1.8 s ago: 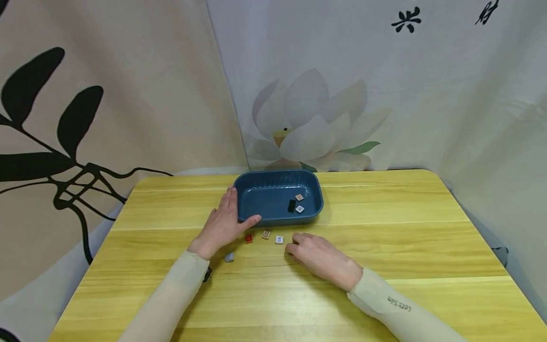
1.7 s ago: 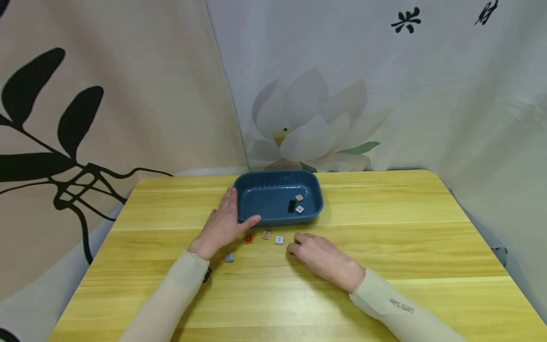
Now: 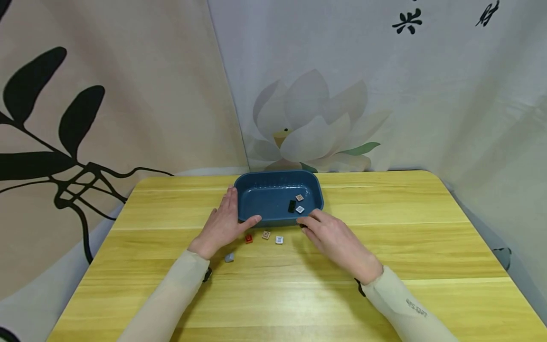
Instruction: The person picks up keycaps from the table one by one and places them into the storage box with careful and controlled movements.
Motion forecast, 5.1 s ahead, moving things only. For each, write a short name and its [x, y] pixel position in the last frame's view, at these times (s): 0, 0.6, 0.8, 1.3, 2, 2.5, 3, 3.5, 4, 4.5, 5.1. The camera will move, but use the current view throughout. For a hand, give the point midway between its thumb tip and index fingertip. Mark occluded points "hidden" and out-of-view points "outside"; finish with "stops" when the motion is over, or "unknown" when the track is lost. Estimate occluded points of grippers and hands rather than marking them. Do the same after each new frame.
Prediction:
black keycap: [303, 226] [297, 206] [292, 200] [282, 199] [283, 202] stops
right hand: [295, 228] [288, 208] [283, 203] [275, 200] [276, 204] [286, 188] [304, 193] [306, 201] stops

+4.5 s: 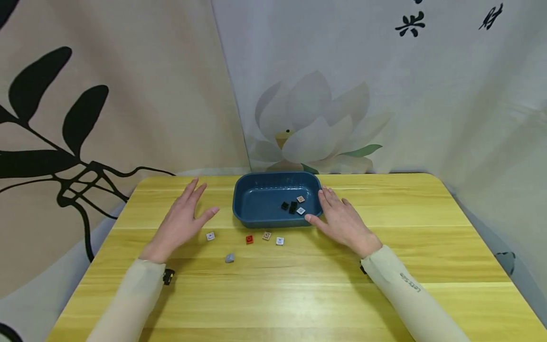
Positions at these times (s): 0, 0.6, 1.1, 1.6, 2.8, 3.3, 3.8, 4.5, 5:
white keycap: [210, 236] [210, 236] [210, 238] hidden hidden hidden hidden [273, 209] [273, 209]
left hand: [207, 196] [216, 234] [211, 240] [215, 228] [268, 204] [272, 205] [273, 206] [266, 196] [252, 204]

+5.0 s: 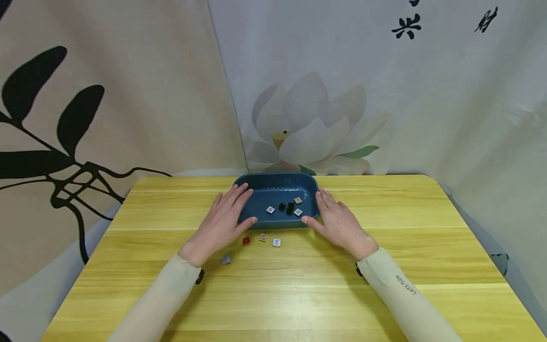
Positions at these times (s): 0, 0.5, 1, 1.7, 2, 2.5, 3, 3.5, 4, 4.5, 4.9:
gray keycap: [227, 259] [227, 259] [227, 259] hidden hidden hidden hidden hidden [253, 204] [258, 203] [259, 204]
left hand: [249, 205] [236, 220] [229, 241] [226, 264] [224, 263] [226, 249] [235, 242] [245, 223] [254, 206] stops

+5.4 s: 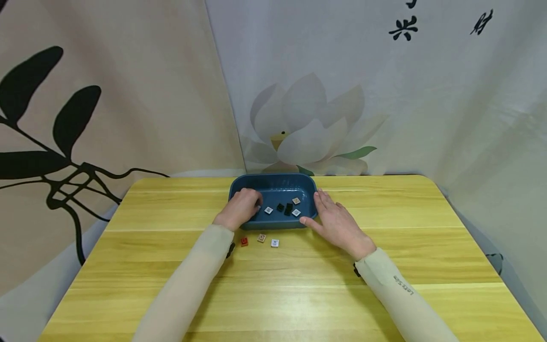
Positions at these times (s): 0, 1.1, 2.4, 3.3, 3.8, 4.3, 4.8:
left hand: [256, 205] [249, 205] [243, 246] [237, 249] [234, 249] [238, 243] [249, 227]

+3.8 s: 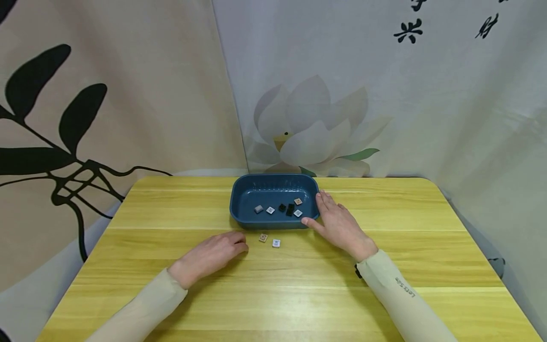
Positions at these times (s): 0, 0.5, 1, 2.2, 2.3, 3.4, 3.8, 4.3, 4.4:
left hand: [236, 248] [240, 242] [252, 226] [260, 207] [261, 208] [260, 200] [261, 212] [263, 234] [264, 238]

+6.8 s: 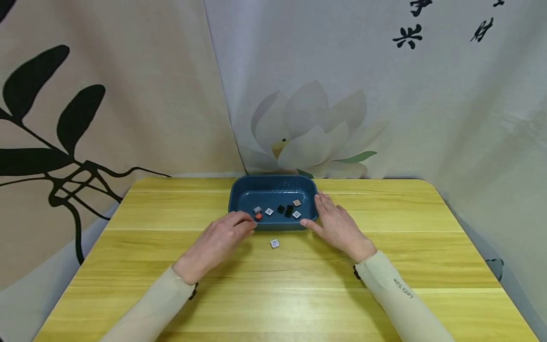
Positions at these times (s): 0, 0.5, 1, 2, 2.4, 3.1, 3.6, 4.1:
left hand: [250, 231] [256, 212] [262, 203] [272, 199] [272, 199] [272, 193] [275, 201] [276, 215]

